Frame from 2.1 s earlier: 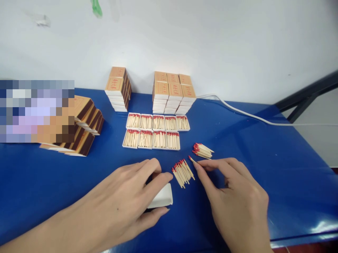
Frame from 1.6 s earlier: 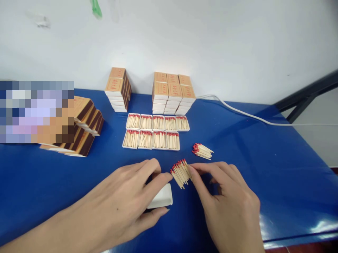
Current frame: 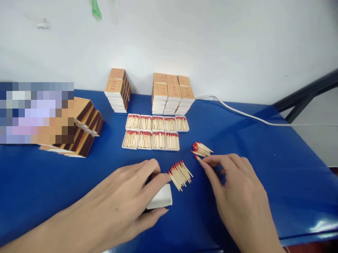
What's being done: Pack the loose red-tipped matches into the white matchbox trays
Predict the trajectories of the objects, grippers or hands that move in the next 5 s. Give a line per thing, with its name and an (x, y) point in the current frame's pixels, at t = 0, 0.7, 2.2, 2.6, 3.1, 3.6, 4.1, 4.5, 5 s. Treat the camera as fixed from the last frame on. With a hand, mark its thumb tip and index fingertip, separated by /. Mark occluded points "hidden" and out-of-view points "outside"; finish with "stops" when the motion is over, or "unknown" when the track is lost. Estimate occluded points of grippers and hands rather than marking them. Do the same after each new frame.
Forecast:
right hand: (204, 161)/(205, 165) (198, 163)/(197, 167) (202, 156)/(198, 153) (202, 157)/(200, 161) (199, 163)/(196, 166) (205, 155)/(201, 154) (207, 154)/(205, 159) (208, 157)/(204, 157) (210, 160)/(207, 155)

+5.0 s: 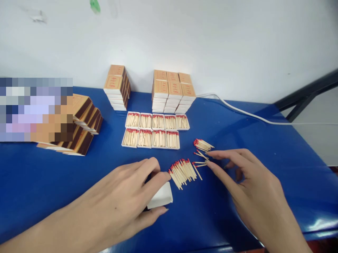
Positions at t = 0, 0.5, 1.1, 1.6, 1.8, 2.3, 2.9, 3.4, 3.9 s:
right hand: (210, 159)/(207, 154) (207, 162)/(203, 163) (211, 157)/(206, 156) (208, 150)/(204, 151) (207, 155)/(204, 159) (209, 152)/(204, 149) (208, 146)/(201, 144) (205, 156)/(205, 162) (209, 145)/(203, 140)

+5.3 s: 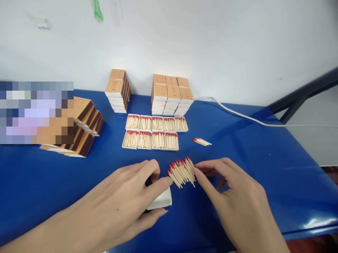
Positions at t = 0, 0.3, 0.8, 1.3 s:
left hand: (155, 204)/(165, 192) (156, 205)/(170, 187) (149, 201)/(151, 182) (142, 199)/(149, 183)
right hand: (195, 166)/(195, 169) (183, 169)/(188, 165) (173, 173)/(177, 165) (176, 174)/(178, 171)

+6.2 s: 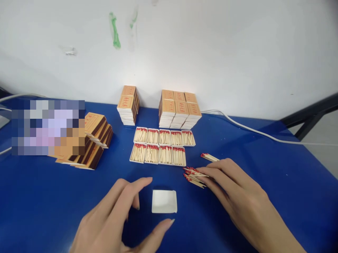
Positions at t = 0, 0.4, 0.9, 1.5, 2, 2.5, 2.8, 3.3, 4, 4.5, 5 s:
bunch of red-tipped matches: (195, 176) (198, 176) (206, 188) (160, 204) (164, 202) (164, 202) (162, 201) (161, 202) (162, 199) (165, 203) (166, 202)
right hand: (206, 177)/(196, 174) (216, 176)/(203, 176) (215, 190)/(199, 186) (168, 202)/(161, 206) (181, 198)/(172, 206) (178, 208)/(173, 203) (174, 202)/(169, 207) (165, 200)/(161, 207) (205, 178)/(205, 167) (199, 181)/(202, 165) (195, 178)/(194, 175)

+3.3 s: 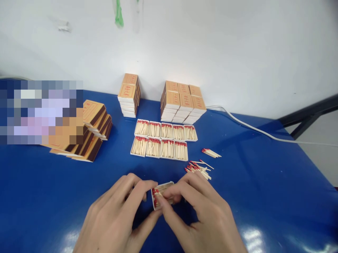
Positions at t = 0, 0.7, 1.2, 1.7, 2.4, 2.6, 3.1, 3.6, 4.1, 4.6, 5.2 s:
white matchbox tray: (163, 195) (164, 192) (167, 196) (168, 196) (168, 196) (167, 196) (167, 198) (167, 197) (168, 197) (171, 202) (169, 198)
small bunch of red-tipped matches: (198, 169) (198, 169) (199, 171) (197, 172) (199, 190) (180, 198) (167, 196) (168, 196) (168, 196) (172, 201) (170, 197)
thin bunch of red-tipped matches: hidden hidden hidden hidden (192, 172) (192, 172) (192, 172) (192, 172) (192, 172) (192, 172) (196, 178)
left hand: (158, 199)/(155, 193) (158, 204)/(153, 185) (157, 205)/(160, 187) (160, 204)/(163, 189) (160, 204)/(162, 187) (160, 204)/(160, 186) (153, 203)/(160, 187) (158, 205)/(159, 185) (157, 205)/(160, 186) (153, 208)/(161, 188) (154, 208)/(162, 188)
right hand: (167, 193)/(163, 201) (207, 173)/(207, 162) (201, 176)/(203, 160) (196, 173)/(196, 170) (200, 190)/(195, 192) (188, 197)/(178, 207) (174, 197)/(169, 205) (177, 195)/(169, 195) (188, 188)/(184, 189) (210, 173)/(210, 172) (194, 179)/(193, 179)

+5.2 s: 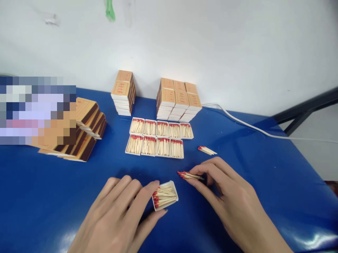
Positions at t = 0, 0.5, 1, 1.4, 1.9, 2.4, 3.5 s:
thin bunch of red-tipped matches: (191, 176) (191, 178) (166, 192) (163, 194) (167, 193) (168, 193) (173, 192)
left hand: (149, 207)/(158, 186) (150, 204)/(158, 186) (156, 203)/(153, 189) (150, 203)/(154, 186) (154, 208)/(158, 184) (149, 198)/(159, 188) (159, 204)/(162, 198)
right hand: (190, 176)/(189, 176) (194, 178)/(191, 180) (181, 191)/(171, 199) (179, 190)/(169, 196) (175, 185)/(169, 191) (172, 185)/(170, 188) (193, 177)/(192, 180)

